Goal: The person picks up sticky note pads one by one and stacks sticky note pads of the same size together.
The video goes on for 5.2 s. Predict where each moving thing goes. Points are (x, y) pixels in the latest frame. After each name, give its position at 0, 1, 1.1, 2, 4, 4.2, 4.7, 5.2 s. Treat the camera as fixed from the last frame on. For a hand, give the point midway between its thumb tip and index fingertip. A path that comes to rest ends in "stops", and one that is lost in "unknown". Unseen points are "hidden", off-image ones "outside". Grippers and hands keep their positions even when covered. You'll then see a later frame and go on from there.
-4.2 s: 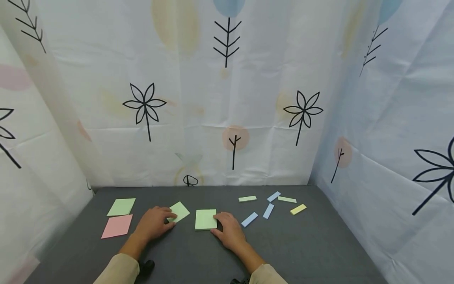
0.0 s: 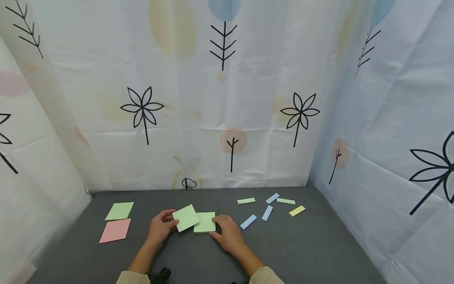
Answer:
green square sticky note pad: (186, 218) (202, 221) stops
pink square sticky note pad: (115, 230) (115, 230) (115, 230) (115, 230) (115, 230) (115, 230) (116, 229) (130, 227)
left hand: (174, 218) (189, 216) (189, 216) (193, 215) (163, 212) (154, 214) (133, 224) (139, 226)

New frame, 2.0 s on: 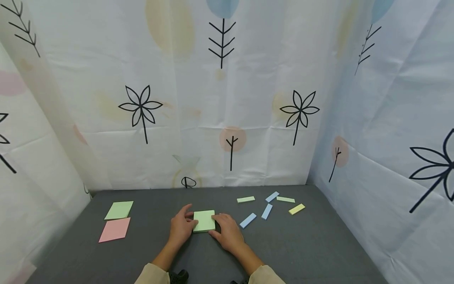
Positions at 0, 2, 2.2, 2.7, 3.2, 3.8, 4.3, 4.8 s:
pink square sticky note pad: (115, 230) (115, 230) (115, 230) (115, 228) (130, 226) (158, 219) (166, 220) (165, 220)
left hand: (192, 214) (162, 210) (153, 213) (132, 223) (139, 225) (163, 220) stops

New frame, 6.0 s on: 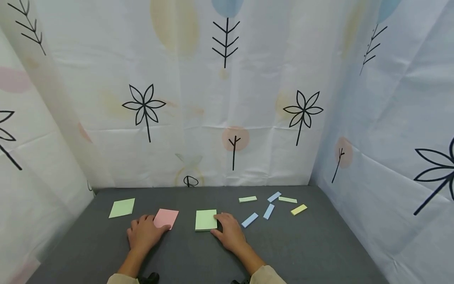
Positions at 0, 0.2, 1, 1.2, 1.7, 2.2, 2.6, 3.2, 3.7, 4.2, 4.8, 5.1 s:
pink square sticky note pad: (165, 219) (166, 219) (169, 220) (169, 220) (170, 219) (170, 218) (172, 218) (181, 214) (193, 219) (198, 217) (202, 217) (204, 217)
left hand: (159, 224) (159, 225) (158, 227) (158, 226) (157, 224) (157, 222) (159, 221) (170, 220) (180, 219) (185, 215) (192, 214) (194, 215)

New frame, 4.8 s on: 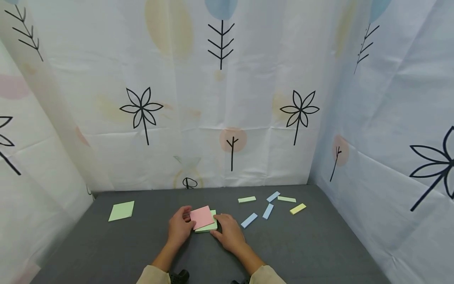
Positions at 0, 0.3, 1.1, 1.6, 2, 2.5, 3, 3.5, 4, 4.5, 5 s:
left hand: (191, 216) (193, 216) (197, 216) (198, 218) (198, 218) (199, 222) (199, 226) (198, 227) (196, 225) (175, 216) (155, 213)

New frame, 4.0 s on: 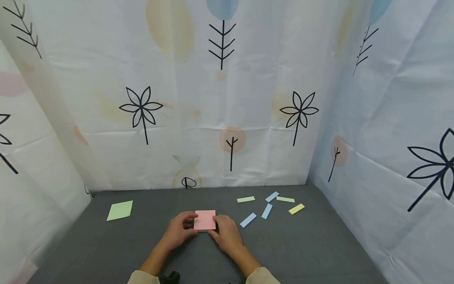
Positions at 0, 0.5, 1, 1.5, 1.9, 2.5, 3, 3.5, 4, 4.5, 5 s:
green square sticky note pad: (120, 211) (120, 211) (120, 211) (120, 210) (121, 211) (131, 213) (145, 213) (156, 218) stops
left hand: (195, 225) (174, 215) (154, 212) (136, 215) (135, 216) (143, 220) (154, 224) (164, 230) (163, 226) (161, 219) (163, 223)

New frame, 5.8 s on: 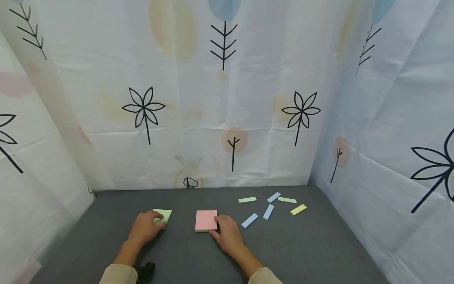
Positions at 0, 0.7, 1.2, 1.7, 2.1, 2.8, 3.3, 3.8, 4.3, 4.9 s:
left hand: (161, 222) (159, 224) (161, 224) (162, 225) (162, 225) (162, 223) (155, 223) (154, 223) (152, 221) (153, 219)

